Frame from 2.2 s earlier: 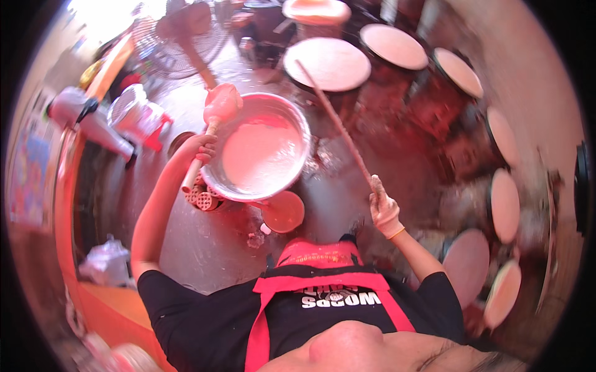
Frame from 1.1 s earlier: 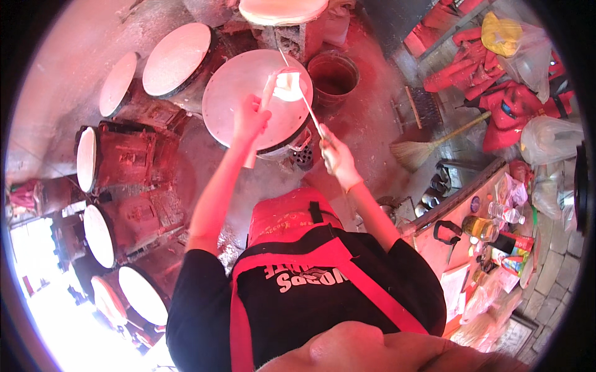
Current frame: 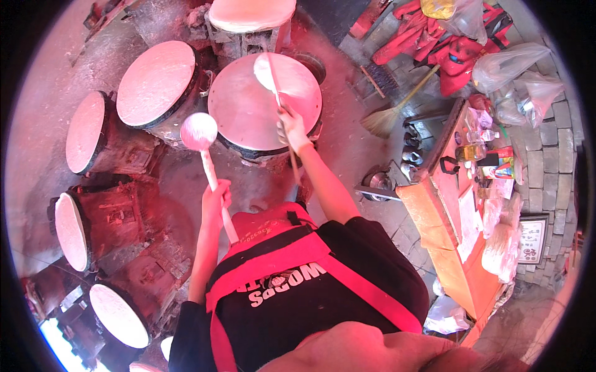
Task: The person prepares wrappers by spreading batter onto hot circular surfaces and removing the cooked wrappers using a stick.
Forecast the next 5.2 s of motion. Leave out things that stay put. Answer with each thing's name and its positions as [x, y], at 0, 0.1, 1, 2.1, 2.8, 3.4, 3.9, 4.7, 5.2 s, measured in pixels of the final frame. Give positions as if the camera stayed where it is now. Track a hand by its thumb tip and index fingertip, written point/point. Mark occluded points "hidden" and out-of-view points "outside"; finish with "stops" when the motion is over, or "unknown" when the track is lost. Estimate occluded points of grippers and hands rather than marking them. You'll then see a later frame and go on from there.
ladle with pale handle: [207, 163] [207, 175] [235, 212] [261, 243] [227, 221] [200, 268] [209, 253] [250, 217] [271, 200]
long flat wooden stick: [282, 113] [295, 120] [291, 116] [281, 99] [300, 138] [231, 134] [258, 156] [313, 128] [325, 129]
left hand: [226, 183]/[226, 184] [226, 193]/[226, 193] [253, 216]/[254, 215] [289, 252]/[281, 243] [243, 237]/[243, 233] [218, 277]/[219, 272] [225, 263]/[226, 258] [269, 227]/[272, 225] [283, 208]/[284, 208]
right hand: [280, 112]/[277, 108] [297, 126]/[294, 118] [291, 116]/[285, 110] [314, 97]/[303, 96] [338, 157]/[329, 150] [228, 142]/[230, 133] [256, 147]/[254, 143] [329, 139]/[321, 136] [323, 138]/[321, 128]

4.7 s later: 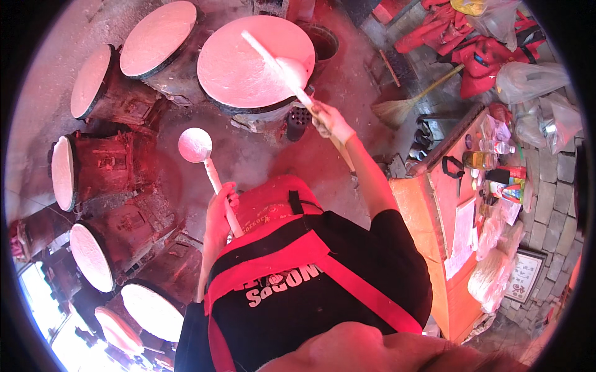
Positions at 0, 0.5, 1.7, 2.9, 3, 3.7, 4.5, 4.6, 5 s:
ladle with pale handle: [211, 172] [231, 155] [234, 126] [80, 242] [79, 242] [81, 276] [147, 343] [145, 345] [115, 327]
long flat wooden stick: [300, 93] [313, 95] [298, 102] [69, 206] [69, 212] [23, 218] [91, 314] [96, 303] [85, 285]
thin round wrapper: [62, 173] [62, 173] [62, 173] [62, 173] [61, 177] [40, 194] [116, 344] [118, 334] [115, 331]
left hand: [228, 186]/[233, 184] [241, 167]/[244, 167] [229, 131]/[238, 133] [82, 242]/[83, 239] [81, 242]/[83, 239] [83, 278]/[81, 272] [146, 342]/[146, 338] [143, 343]/[142, 339] [114, 323]/[115, 320]
right hand: [315, 106]/[308, 103] [308, 104]/[309, 94] [310, 122]/[309, 112] [78, 187]/[77, 181] [78, 192]/[74, 185] [35, 205]/[37, 205] [98, 320]/[98, 319] [99, 304]/[99, 302] [90, 282]/[91, 281]

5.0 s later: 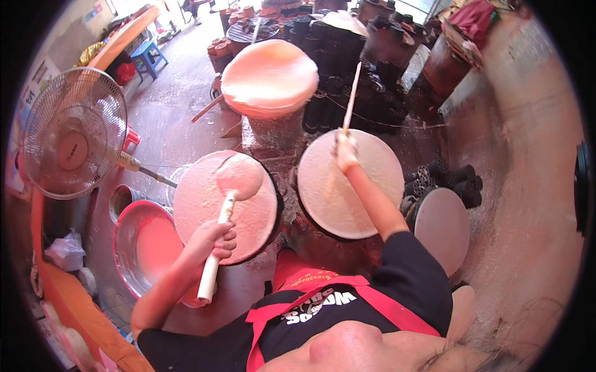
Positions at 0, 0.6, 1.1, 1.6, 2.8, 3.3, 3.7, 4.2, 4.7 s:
ladle with pale handle: [227, 209] [477, 236] [460, 240] [460, 227] [359, 269] [360, 293] [371, 302] [364, 309] [367, 283]
long flat wooden stick: [347, 119] [485, 246] [448, 277] [441, 274] [451, 258] [463, 254] [456, 256] [453, 247] [433, 277]
left hand: [231, 226]/[234, 225] [472, 239]/[475, 230] [454, 247]/[456, 242] [453, 239]/[451, 233] [366, 278]/[362, 281] [371, 295]/[369, 293] [380, 305]/[375, 297] [373, 313]/[367, 305] [370, 291]/[366, 290]
right hand: [340, 132]/[340, 136] [474, 288]/[484, 276] [436, 290]/[446, 284] [438, 275]/[442, 271] [447, 264]/[450, 258] [459, 261]/[456, 257] [459, 265]/[454, 259] [455, 263]/[450, 256] [436, 303]/[432, 295]

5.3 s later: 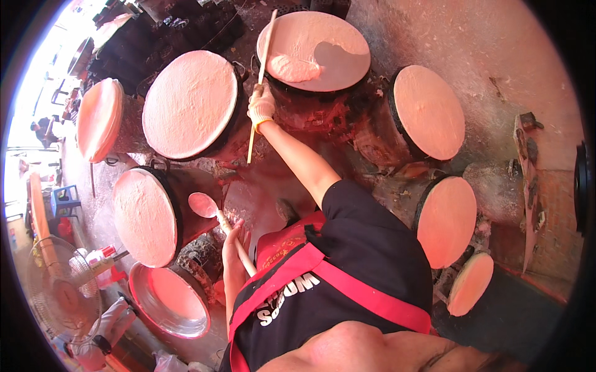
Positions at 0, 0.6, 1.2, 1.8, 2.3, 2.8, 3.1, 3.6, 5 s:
ladle with pale handle: [224, 224] [248, 205] [282, 172] [282, 144] [296, 135] [302, 89] [289, 86] [257, 179] [134, 234]
long flat wooden stick: [260, 82] [297, 106] [358, 77] [328, 81] [352, 71] [332, 99] [365, 76] [308, 115] [59, 141]
thin round wrapper: [190, 104] [190, 104] [190, 104] [190, 104] [190, 104] [190, 104] [190, 104] [190, 104] [84, 97]
left hand: [238, 227]/[241, 221] [261, 211]/[265, 202] [298, 173]/[299, 169] [294, 153]/[293, 155] [304, 145]/[303, 148] [308, 91]/[307, 95] [296, 93]/[298, 95] [262, 184]/[268, 183] [138, 238]/[141, 231]
right hand: [259, 86]/[257, 88] [310, 111]/[305, 108] [368, 87]/[362, 82] [335, 88]/[332, 82] [353, 82]/[352, 82] [338, 111]/[335, 105] [363, 87]/[358, 85] [347, 139]/[342, 128] [63, 100]/[64, 98]

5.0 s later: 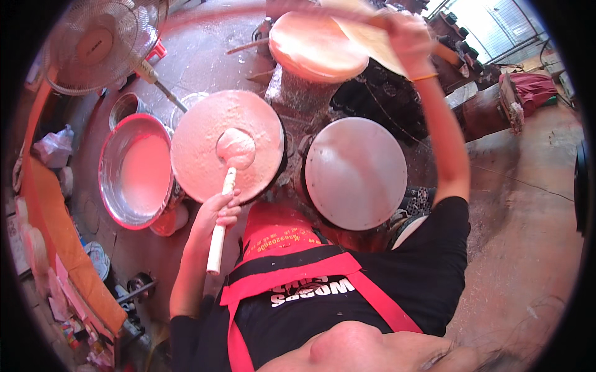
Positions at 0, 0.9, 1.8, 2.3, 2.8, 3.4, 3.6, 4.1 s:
ladle with pale handle: [229, 181] [248, 146] [394, 170] [316, 195] [256, 216] [251, 222] [254, 227] [262, 256]
long flat wooden stick: [326, 11] [337, 92] [387, 210] [369, 211] [363, 206] [370, 200] [358, 196] [364, 201]
thin round wrapper: [374, 42] [317, 42] stops
left hand: [229, 193]/[236, 191] [250, 162]/[252, 161] [394, 178]/[389, 170] [316, 203]/[312, 210] [265, 233]/[259, 236] [262, 237]/[256, 240] [267, 238]/[263, 242] [276, 260]/[274, 257]
right hand: [386, 23]/[388, 24] [352, 151]/[357, 135] [380, 219]/[386, 211] [358, 216]/[364, 211] [356, 211]/[364, 207] [366, 213]/[370, 204] [361, 213]/[361, 202] [377, 219]/[373, 207]

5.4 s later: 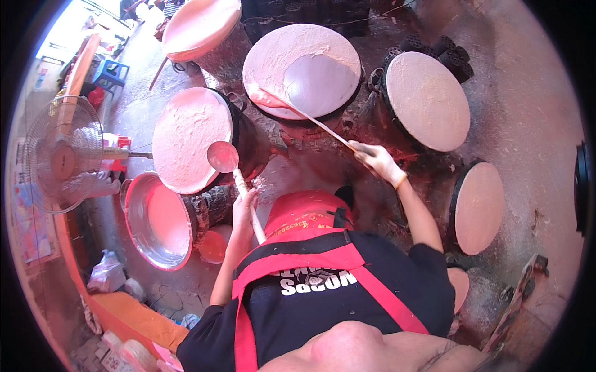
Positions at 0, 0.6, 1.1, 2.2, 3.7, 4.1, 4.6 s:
ladle with pale handle: [239, 181] [215, 232] [238, 212] [267, 179] [257, 155] [283, 118] [256, 156]
long flat wooden stick: [321, 126] [263, 117] [276, 130] [343, 106] [333, 131] [306, 139] [313, 126]
left hand: [254, 190]/[252, 190] [228, 239]/[228, 233] [251, 224]/[251, 216] [283, 191]/[282, 188] [268, 164]/[267, 165] [291, 113]/[290, 115] [262, 161]/[265, 161]
right hand: [355, 152]/[350, 142] [264, 126]/[264, 124] [285, 140]/[285, 129] [339, 107]/[344, 97] [343, 146]/[342, 135] [313, 149]/[313, 139] [335, 145]/[336, 134]

